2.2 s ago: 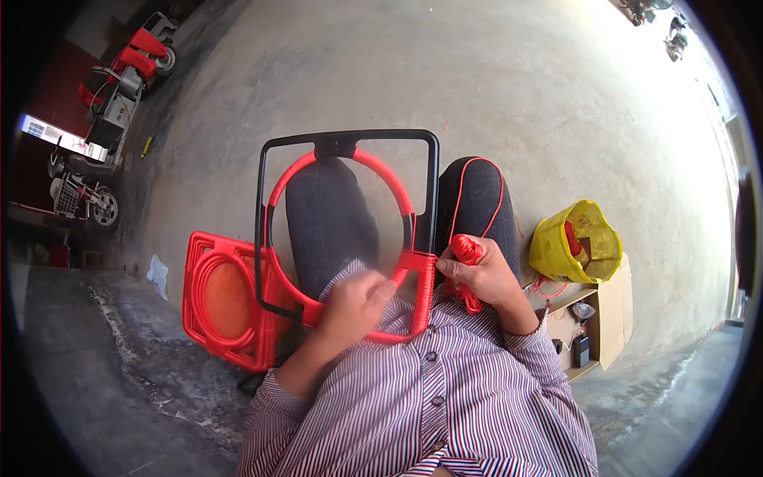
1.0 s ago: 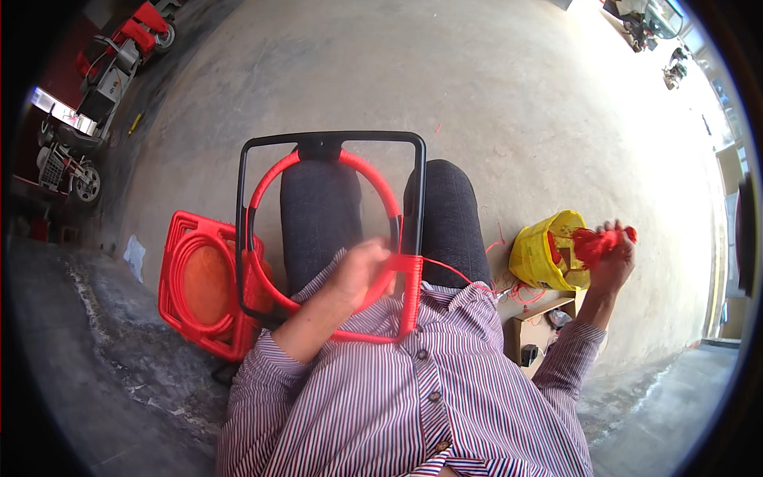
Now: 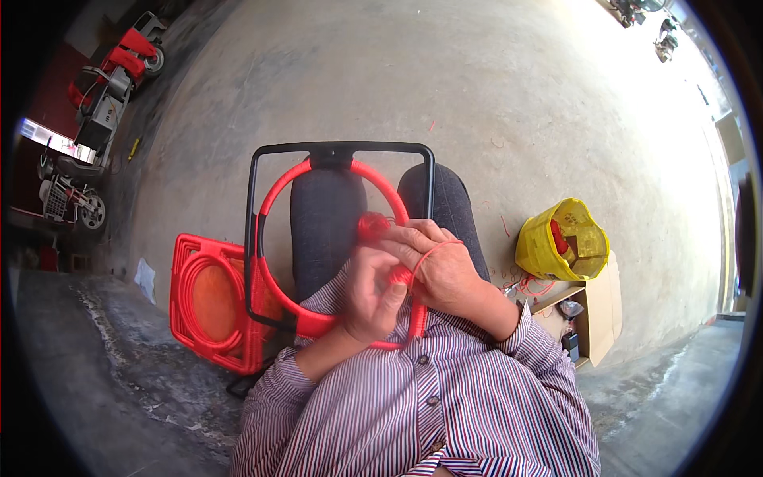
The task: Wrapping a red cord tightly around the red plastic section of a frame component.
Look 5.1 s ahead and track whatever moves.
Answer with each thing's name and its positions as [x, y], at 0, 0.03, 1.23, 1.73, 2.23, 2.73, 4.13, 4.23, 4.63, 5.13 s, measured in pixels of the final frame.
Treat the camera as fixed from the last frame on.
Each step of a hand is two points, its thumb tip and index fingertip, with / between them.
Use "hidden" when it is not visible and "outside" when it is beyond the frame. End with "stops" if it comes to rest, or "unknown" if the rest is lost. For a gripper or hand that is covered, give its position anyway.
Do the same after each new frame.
bundle of red cord: [381, 242] [383, 239] [548, 242] [496, 266] [497, 274] [393, 242] [476, 260] [483, 266] [631, 246] [456, 270]
left hand: [392, 274]/[388, 255] [396, 280]/[392, 256] [393, 244]/[416, 227] [390, 249]/[404, 246] [396, 256]/[405, 253] [395, 246]/[389, 213] [406, 258]/[405, 253] [404, 257]/[403, 252] [391, 233]/[407, 239] [385, 229]/[411, 226]
right hand: [406, 269]/[397, 233] [400, 271]/[389, 239] [552, 227]/[546, 214] [484, 258]/[492, 261] [484, 265]/[490, 265] [415, 236]/[410, 211] [460, 256]/[463, 246] [468, 262]/[469, 252] [644, 232]/[641, 232] [440, 275]/[436, 236]

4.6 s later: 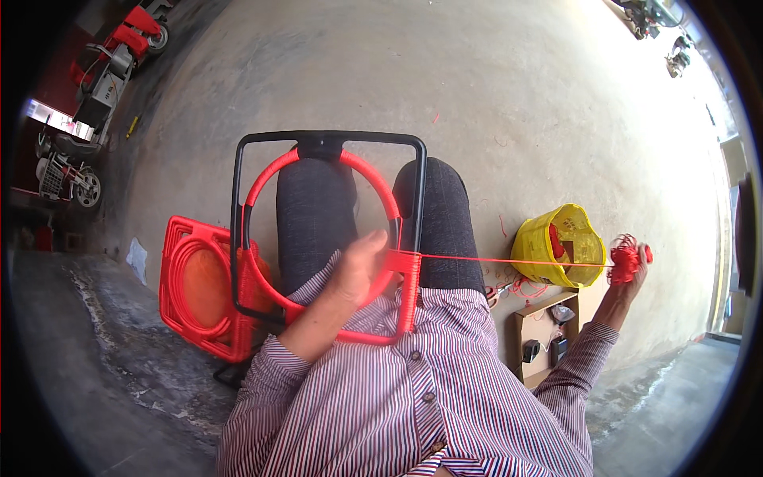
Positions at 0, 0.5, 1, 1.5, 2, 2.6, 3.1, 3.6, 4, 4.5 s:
bundle of red cord: [627, 259] [448, 275] [391, 250] [564, 264] [469, 260] [464, 299] [462, 210] [358, 230] [511, 250] [452, 268]
left hand: [383, 234]/[400, 241] [378, 230]/[404, 228] [395, 254]/[383, 236] [370, 226]/[377, 216] [388, 252]/[408, 237] [378, 260]/[396, 256] [375, 236]/[392, 216] [387, 258]/[395, 227] [388, 247]/[398, 230] [397, 252]/[398, 239]
right hand: [641, 246]/[638, 246] [432, 279]/[429, 239] [395, 257]/[382, 222] [582, 216]/[565, 224] [439, 259]/[444, 261] [446, 296]/[459, 303] [464, 228]/[465, 199] [424, 264]/[428, 244] [550, 259]/[538, 238] [437, 268]/[440, 252]

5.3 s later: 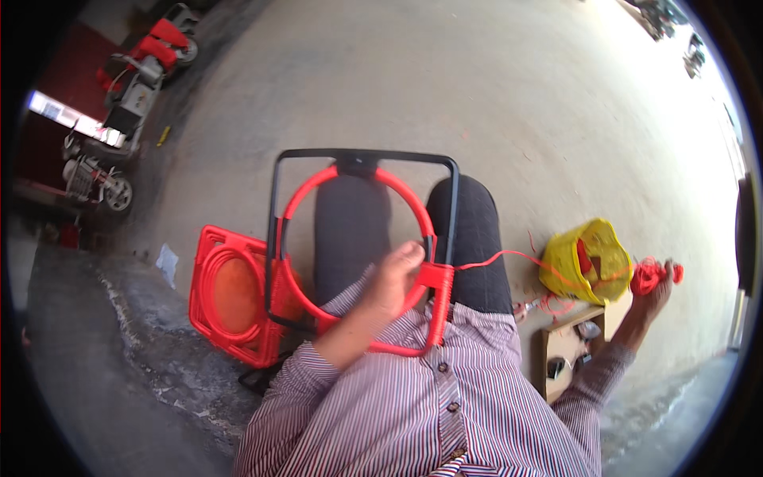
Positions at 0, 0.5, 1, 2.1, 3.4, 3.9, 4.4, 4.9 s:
black and red frame with ring: [358, 249] [360, 242] [365, 255] [370, 264] [348, 269] [358, 263] [357, 261] [352, 266]
bundle of red cord: [651, 277] [471, 296] [487, 296] [483, 291] [469, 256] [561, 256] [531, 282] [528, 307]
left hand: [419, 248]/[432, 247] [412, 244]/[437, 247] [436, 257]/[449, 256] [429, 253]/[443, 245] [399, 277]/[389, 250] [411, 277]/[421, 247] [407, 266]/[419, 255] [409, 275]/[409, 276]
right hand: [667, 260]/[661, 266] [472, 306]/[468, 285] [486, 303]/[485, 293] [450, 287]/[470, 260] [491, 241]/[491, 240] [559, 224]/[553, 223] [514, 265]/[520, 274] [514, 288]/[522, 300]

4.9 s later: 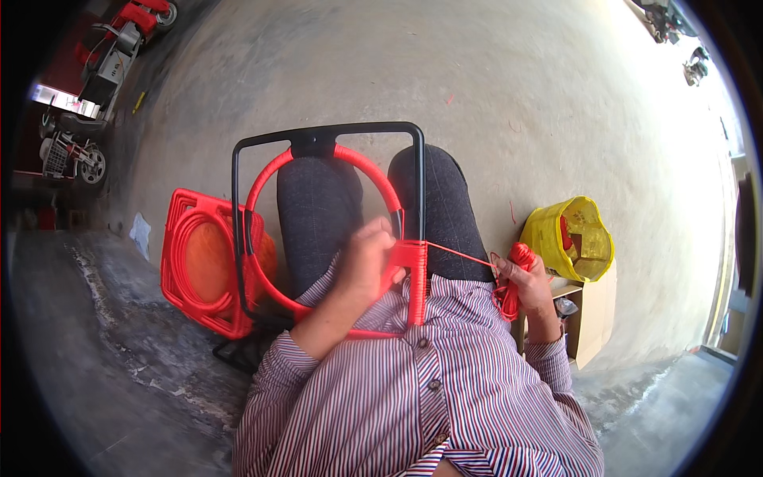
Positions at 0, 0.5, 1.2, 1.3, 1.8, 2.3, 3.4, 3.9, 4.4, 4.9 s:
bundle of red cord: [513, 280] [491, 211] [382, 216] [451, 227] [496, 255] [506, 262] [454, 260] [411, 223] [613, 221] [496, 242]
left hand: [389, 238]/[389, 240] [383, 228]/[400, 218] [395, 249]/[408, 217] [391, 244]/[404, 221] [389, 242]/[398, 234] [400, 241]/[408, 226] [395, 232]/[409, 218] [389, 246]/[387, 230] [378, 214]/[382, 201] [390, 233]/[408, 225]
right hand: [498, 259]/[506, 272] [487, 219]/[492, 190] [437, 247]/[444, 225] [479, 237]/[484, 218] [489, 224]/[493, 215] [495, 244]/[495, 225] [441, 238]/[438, 178] [417, 237]/[417, 205] [636, 201]/[631, 202] [480, 226]/[491, 236]

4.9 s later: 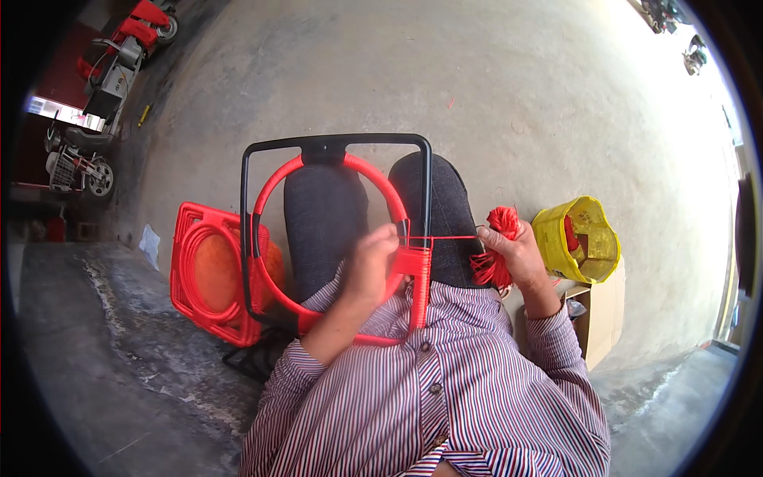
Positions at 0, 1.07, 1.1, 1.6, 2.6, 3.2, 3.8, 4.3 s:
bundle of red cord: [497, 246] [452, 208] [431, 216] [364, 219] [464, 252] [628, 242] [419, 237] [457, 239]
left hand: [391, 240]/[409, 231] [381, 235]/[394, 212] [378, 233]/[388, 205] [393, 255]/[405, 224] [402, 247]/[409, 241] [387, 228]/[405, 225] [383, 236]/[390, 224] [378, 236]/[379, 218]
right hand: [481, 230]/[492, 240] [468, 226]/[464, 200] [451, 228]/[441, 208] [429, 251]/[427, 230] [445, 248]/[448, 234] [642, 220]/[637, 214] [451, 225]/[457, 181] [489, 227]/[489, 213]

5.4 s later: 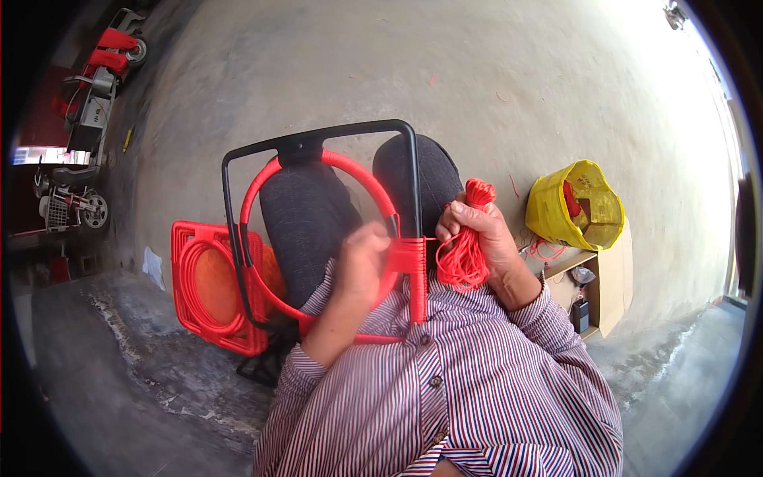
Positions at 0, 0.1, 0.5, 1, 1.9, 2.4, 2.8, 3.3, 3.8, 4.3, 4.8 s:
black and red frame with ring: [324, 229] [327, 228] [326, 234] [322, 237] [321, 236] [326, 234] [322, 237] [319, 237] [321, 236] [309, 239] [324, 234]
bundle of red cord: [467, 238] [465, 243] [450, 260] [468, 244] [383, 221] [361, 209] [591, 213] [490, 215] [448, 237] [509, 203] [527, 240]
left hand: [379, 237]/[387, 235] [381, 241]/[387, 242] [390, 251]/[387, 255] [388, 240]/[392, 236] [380, 238]/[375, 202] [392, 243]/[394, 208] [384, 234]/[392, 214] [392, 238]/[391, 225] [394, 239]/[394, 230] [381, 229]/[383, 212] [392, 211]/[413, 209]
right hand: [462, 205]/[466, 209] [450, 215]/[455, 217] [423, 246]/[429, 243] [449, 227]/[445, 222] [398, 232]/[378, 203] [425, 232]/[424, 210] [617, 184]/[598, 161] [477, 215]/[482, 197] [437, 231]/[441, 217] [497, 186]/[498, 183] [531, 228]/[514, 208]

